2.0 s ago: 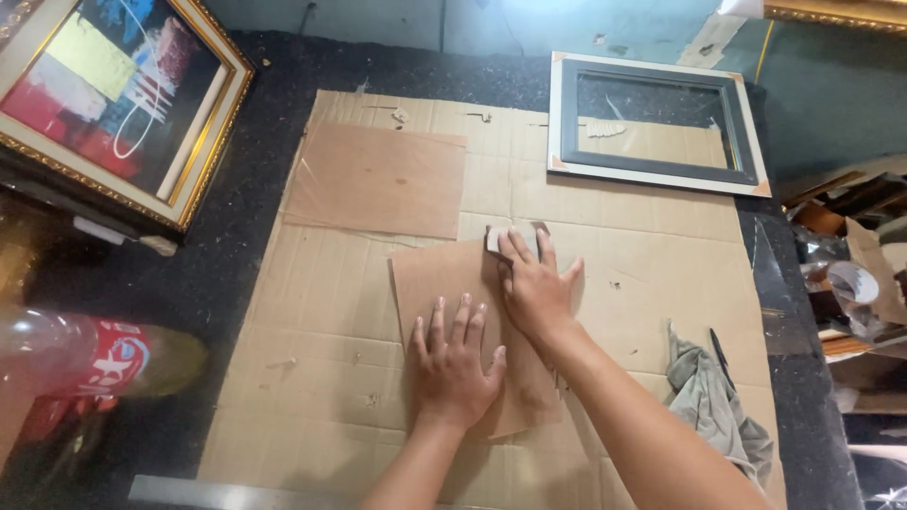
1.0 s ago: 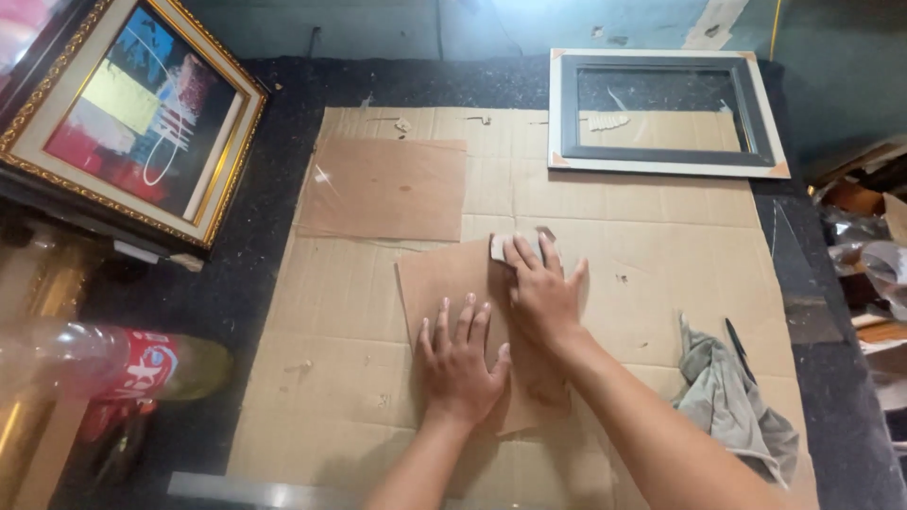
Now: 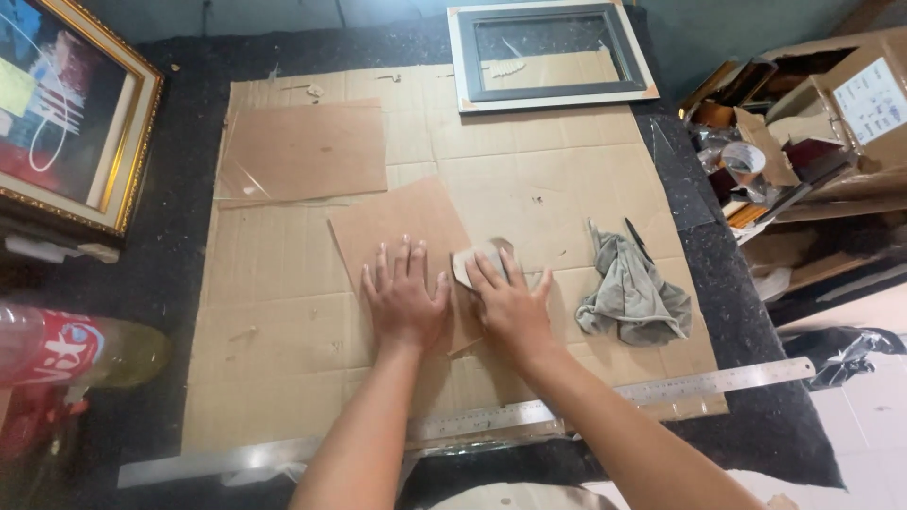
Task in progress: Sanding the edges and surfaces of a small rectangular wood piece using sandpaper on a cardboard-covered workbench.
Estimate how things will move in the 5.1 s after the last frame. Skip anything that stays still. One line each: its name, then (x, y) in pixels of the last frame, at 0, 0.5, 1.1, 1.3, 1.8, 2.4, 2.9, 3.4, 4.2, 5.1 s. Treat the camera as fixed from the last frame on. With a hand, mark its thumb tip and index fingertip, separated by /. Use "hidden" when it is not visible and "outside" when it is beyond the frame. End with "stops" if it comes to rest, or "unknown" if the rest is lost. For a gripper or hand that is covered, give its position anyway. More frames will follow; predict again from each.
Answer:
folded sandpaper piece: (479, 265) (474, 258) (569, 301) (558, 313) (519, 341) (536, 302) (488, 313) (492, 285) (520, 281) (460, 270)
right hand: (474, 299)/(467, 266) (466, 288)/(465, 257) (605, 295)/(598, 288) (609, 294)/(591, 295) (492, 345)/(519, 301) (533, 321)/(542, 318) (474, 330)/(481, 289) (485, 300)/(476, 282) (520, 278)/(531, 286) (477, 297)/(458, 257)

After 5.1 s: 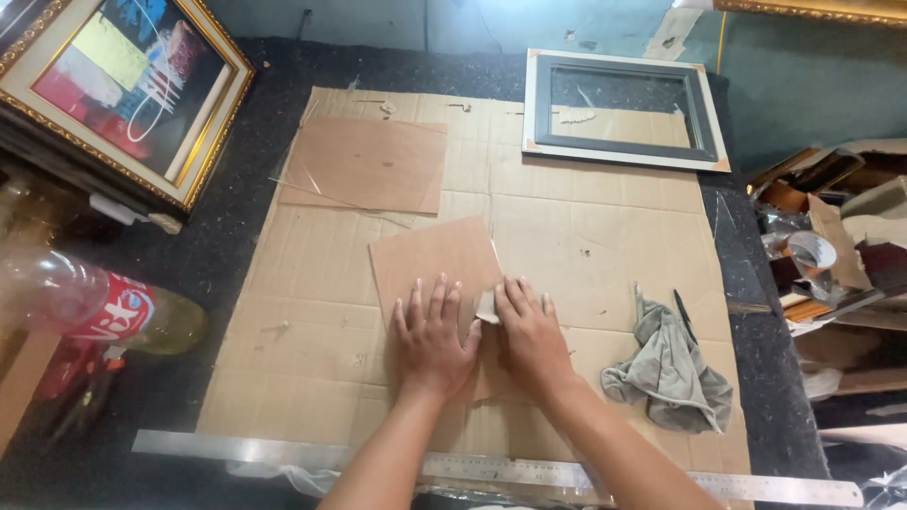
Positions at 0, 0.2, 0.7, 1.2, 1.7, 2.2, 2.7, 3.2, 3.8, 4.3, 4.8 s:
brown plywood panel with dark smudges: (446, 310) (446, 312) (446, 315) (449, 317) (443, 317) (465, 302) (424, 297) (438, 314) (450, 306) (439, 307) (436, 304)
folded sandpaper piece: (496, 305) (515, 346) (517, 341) (623, 337) (528, 357) (610, 290) (601, 272) (578, 320) (529, 338) (531, 341) (499, 323)
left hand: (477, 329)/(458, 291) (478, 324)/(457, 287) (479, 326)/(457, 289) (465, 330)/(450, 295) (398, 344)/(381, 341) (406, 333)/(423, 309) (341, 319)/(342, 303) (386, 326)/(365, 312) (482, 312)/(463, 273) (469, 316)/(449, 276) (472, 313)/(452, 273)
right hand: (508, 335)/(496, 292) (528, 366)/(512, 329) (527, 364)/(508, 327) (623, 369)/(616, 327) (535, 384)/(522, 345) (605, 308)/(601, 262) (603, 300)/(595, 255) (588, 345)/(571, 305) (535, 353)/(524, 324) (541, 371)/(523, 327) (487, 343)/(490, 307)

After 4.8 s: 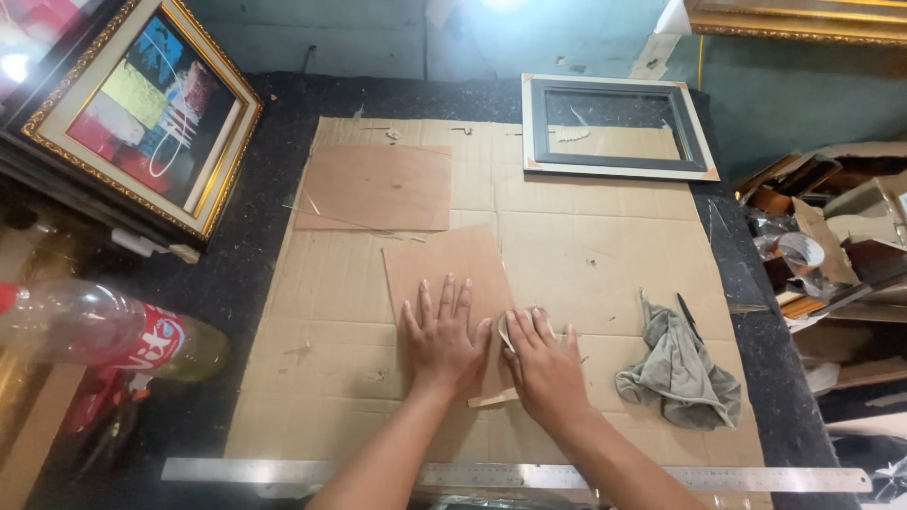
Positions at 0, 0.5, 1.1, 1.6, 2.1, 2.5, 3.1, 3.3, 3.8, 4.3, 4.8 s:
folded sandpaper piece: (516, 330) (522, 339) (515, 307) (505, 270) (489, 235) (487, 231) (501, 259) (523, 331) (515, 314) (519, 329) (521, 348)
right hand: (506, 349)/(505, 315) (518, 361)/(510, 326) (507, 325)/(504, 293) (495, 296)/(494, 261) (481, 253)/(482, 230) (480, 248)/(480, 226) (492, 283)/(489, 254) (516, 357)/(507, 321) (499, 337)/(501, 304) (509, 352)/(508, 316) (523, 373)/(517, 336)

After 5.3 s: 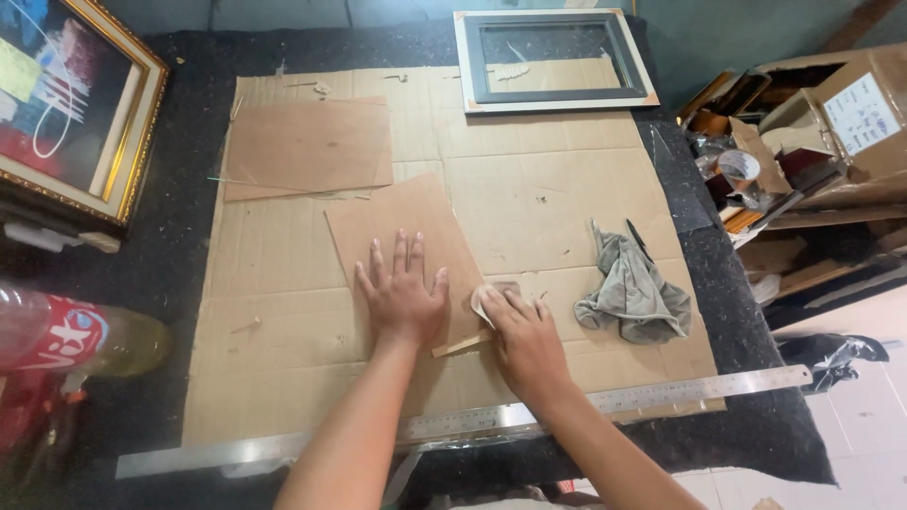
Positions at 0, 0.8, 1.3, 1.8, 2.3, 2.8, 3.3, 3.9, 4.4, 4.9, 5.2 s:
brown plywood panel with dark smudges: (405, 264) (407, 262) (410, 263) (404, 263) (409, 263) (411, 279) (403, 281) (411, 285) (421, 291) stops
folded sandpaper piece: (493, 300) (509, 285) (494, 295) (495, 294) (494, 289) (476, 252) (459, 221) (463, 225) (495, 293) (457, 214) (485, 289)
right hand: (497, 329)/(477, 295) (509, 313)/(492, 285) (494, 321)/(478, 293) (497, 329)/(476, 294) (485, 320)/(475, 288) (467, 282)/(460, 253) (451, 250)/(447, 224) (455, 250)/(447, 224) (485, 320)/(472, 288) (448, 242)/(441, 216) (471, 317)/(467, 280)

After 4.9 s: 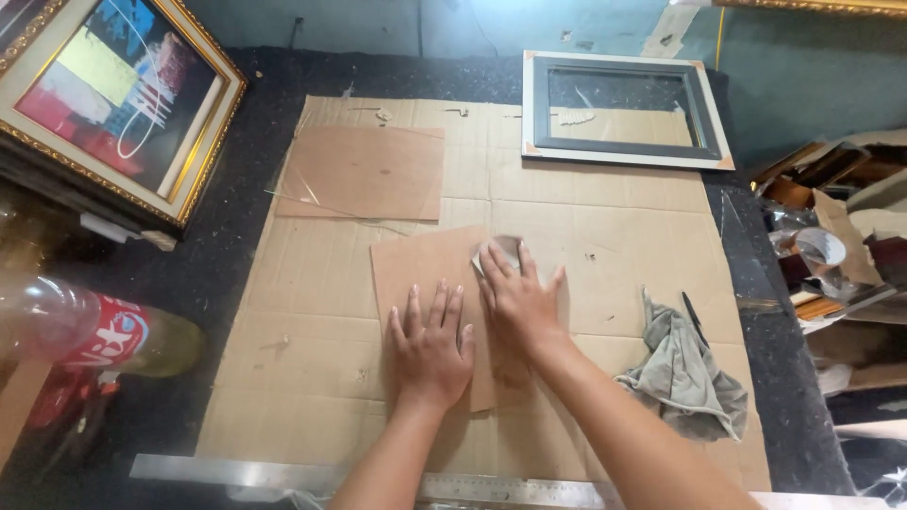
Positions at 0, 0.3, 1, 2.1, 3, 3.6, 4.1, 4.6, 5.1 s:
brown plywood panel with dark smudges: (444, 320) (446, 317) (454, 321) (449, 320) (470, 321) (470, 321) (470, 321) (470, 321) (462, 312)
folded sandpaper piece: (496, 256) (515, 340) (511, 305) (501, 274) (489, 254) (491, 250) (491, 247) (488, 248) (492, 260)
brown plywood panel with small knot: (363, 173) (363, 173) (363, 173) (363, 173) (363, 173) (352, 139) (353, 109) stops
clear glass sheet: (357, 173) (357, 173) (357, 173) (357, 173) (357, 173) (344, 141) (343, 107) (351, 106) (351, 106)
left hand: (467, 329)/(460, 292) (468, 326)/(456, 285) (466, 327)/(459, 290) (470, 326)/(459, 288) (345, 226)/(352, 230) (317, 135)/(333, 167) (318, 104)/(332, 131) (418, 214)/(394, 197) (464, 321)/(443, 281)
right hand: (483, 284)/(480, 255) (497, 368)/(497, 328) (495, 325)/(491, 292) (485, 295)/(484, 263) (479, 273)/(477, 246) (484, 272)/(480, 241) (485, 270)/(480, 239) (481, 271)/(478, 240) (472, 291)/(484, 253)

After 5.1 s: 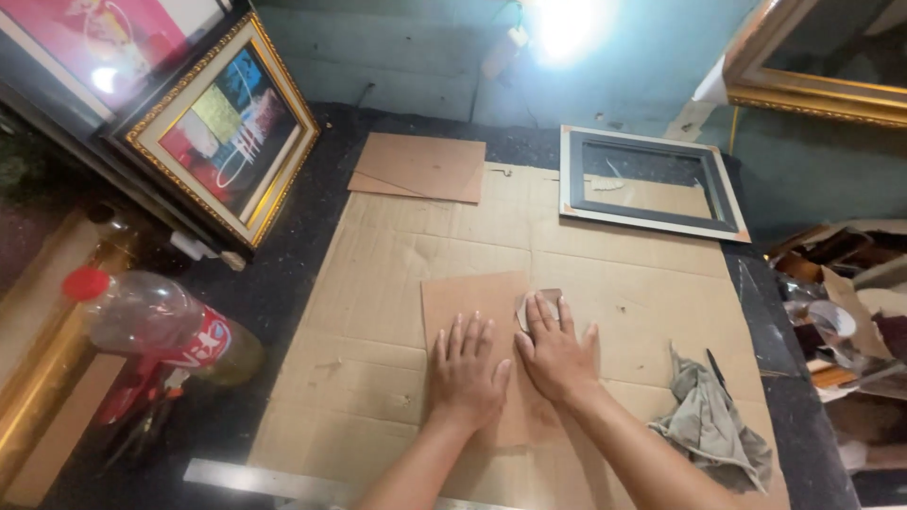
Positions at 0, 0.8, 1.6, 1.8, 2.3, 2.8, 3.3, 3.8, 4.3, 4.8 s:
brown plywood panel with dark smudges: (489, 358) (471, 364) (488, 367) (479, 370) (475, 365) (471, 357) (467, 351) (467, 350) (471, 350) (477, 348)
folded sandpaper piece: (539, 309) (560, 356) (525, 287) (542, 342) (537, 320) (539, 333) (552, 379) (566, 421) (571, 448) (574, 453)
right hand: (520, 335)/(530, 302) (562, 380)/(553, 355) (519, 310)/(523, 283) (531, 359)/(534, 325) (529, 347)/(531, 311) (526, 355)/(533, 325) (538, 402)/(543, 366) (554, 448)/(552, 399) (558, 474)/(558, 427) (581, 481)/(573, 442)

